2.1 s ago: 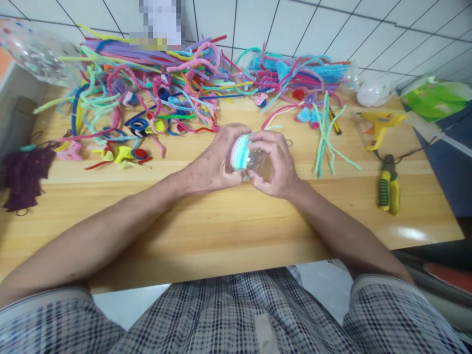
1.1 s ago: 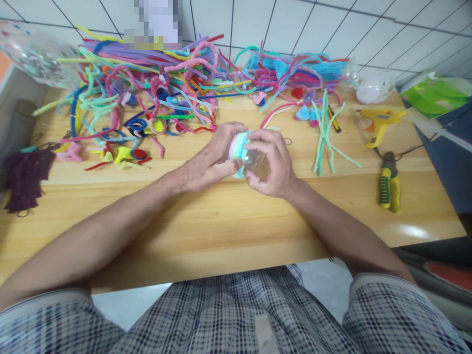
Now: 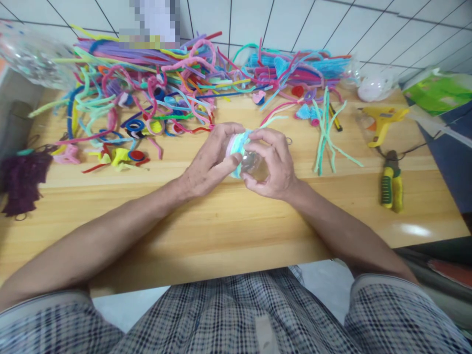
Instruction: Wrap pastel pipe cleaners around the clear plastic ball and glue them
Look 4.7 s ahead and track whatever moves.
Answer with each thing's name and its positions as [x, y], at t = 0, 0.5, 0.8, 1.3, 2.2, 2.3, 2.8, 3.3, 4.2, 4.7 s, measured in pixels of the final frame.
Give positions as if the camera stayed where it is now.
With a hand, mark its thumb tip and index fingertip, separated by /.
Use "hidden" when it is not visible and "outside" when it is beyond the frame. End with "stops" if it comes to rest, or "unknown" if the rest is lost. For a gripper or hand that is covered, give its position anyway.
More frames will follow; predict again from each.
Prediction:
mint green pipe cleaner: [242, 148] [242, 142] [245, 137] [245, 134] [241, 143] [241, 143] [241, 142] [240, 142] stops
left hand: [242, 159]/[245, 132] [243, 160]/[245, 133] [242, 160]/[243, 128] [241, 162]/[249, 137] [239, 158]/[241, 131] [240, 159]/[241, 132] [239, 158]/[242, 132] [237, 157]/[242, 132] [242, 171]/[246, 131] [240, 173]/[246, 130]
right hand: [242, 174]/[242, 147] [238, 176]/[242, 143] [239, 174]/[243, 144] [238, 175]/[240, 146] [237, 177]/[244, 139] [237, 177]/[244, 138] [237, 178]/[246, 139] [237, 177]/[242, 141] stops

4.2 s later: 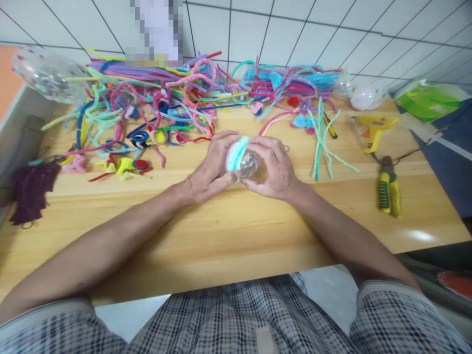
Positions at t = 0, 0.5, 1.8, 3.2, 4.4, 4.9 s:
mint green pipe cleaner: [240, 155] [239, 154] [239, 149] [237, 149] [246, 126] [249, 126]
yellow hot glue gun: [377, 128] [377, 128] [377, 128] [377, 128] [373, 127] [372, 106]
left hand: [241, 178]/[244, 141] [240, 180]/[244, 139] [238, 167]/[244, 138] [237, 161]/[239, 136] stops
right hand: [240, 181]/[242, 146] [238, 181]/[240, 146] [236, 176]/[237, 152] [237, 179]/[244, 141] [358, 143]/[374, 140] [341, 123]/[343, 118]

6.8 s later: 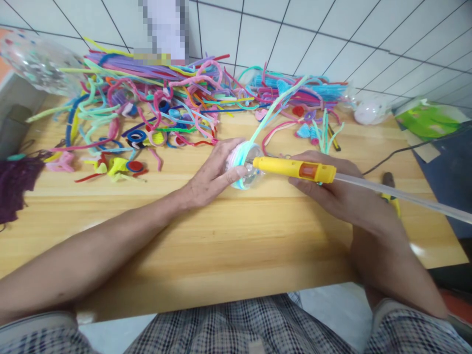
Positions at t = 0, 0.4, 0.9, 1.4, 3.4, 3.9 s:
yellow hot glue gun: [297, 170] [300, 164] [300, 168] [300, 165] [377, 142] [377, 144]
right hand: [291, 180]/[282, 172] [292, 176]/[287, 175] [290, 178]/[285, 177] [291, 178]/[285, 176] [359, 155]/[378, 161] [272, 172]/[254, 151]

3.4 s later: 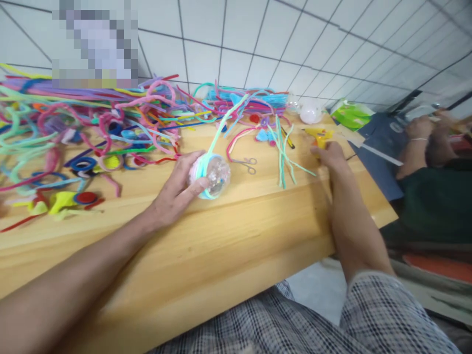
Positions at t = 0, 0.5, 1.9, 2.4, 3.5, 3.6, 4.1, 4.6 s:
mint green pipe cleaner: [212, 147] [213, 151] [206, 167] [205, 166] [205, 165] [203, 165] [204, 168] [208, 164]
right hand: [310, 150]/[324, 153] [232, 179]/[211, 163] [217, 193]/[205, 168] [213, 200]/[201, 168] [213, 193]/[203, 165] [213, 197]/[203, 165] [213, 198]/[203, 165] [216, 193]/[206, 157]

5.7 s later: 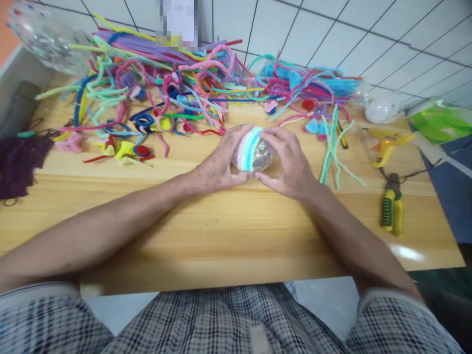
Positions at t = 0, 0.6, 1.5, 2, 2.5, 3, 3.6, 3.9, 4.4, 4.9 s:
clear plastic ball with pastel bands: [254, 150] [253, 151] [248, 155] stops
left hand: [255, 183]/[258, 127] [251, 170]/[256, 131] [248, 158]/[246, 133] [249, 156]/[246, 132] [248, 150]/[249, 131] [249, 160]/[247, 133] [249, 160]/[246, 135] [249, 152]/[248, 132] [251, 162]/[250, 131] [252, 163]/[249, 133]
right hand: [251, 177]/[256, 135] [251, 176]/[254, 136] [248, 179]/[257, 137] [250, 176]/[260, 134] [250, 177]/[255, 138] [250, 177]/[260, 135] [250, 177]/[254, 142] [249, 178]/[252, 143] [253, 176]/[256, 139] [251, 176]/[254, 143]

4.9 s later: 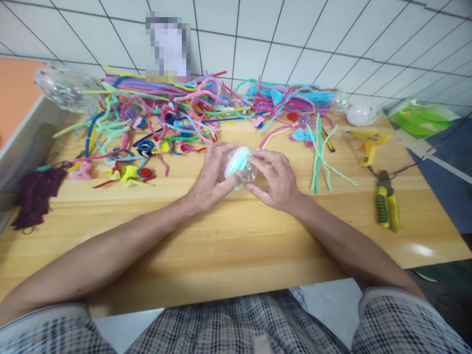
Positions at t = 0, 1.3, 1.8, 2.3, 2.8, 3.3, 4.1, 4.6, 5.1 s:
right hand: [245, 186]/[244, 157] [243, 186]/[243, 157] [240, 188]/[244, 159] [238, 192]/[248, 159] [241, 188]/[240, 166] [255, 175]/[266, 142] [343, 158]/[348, 156] [241, 181]/[237, 159] [274, 170]/[272, 157]

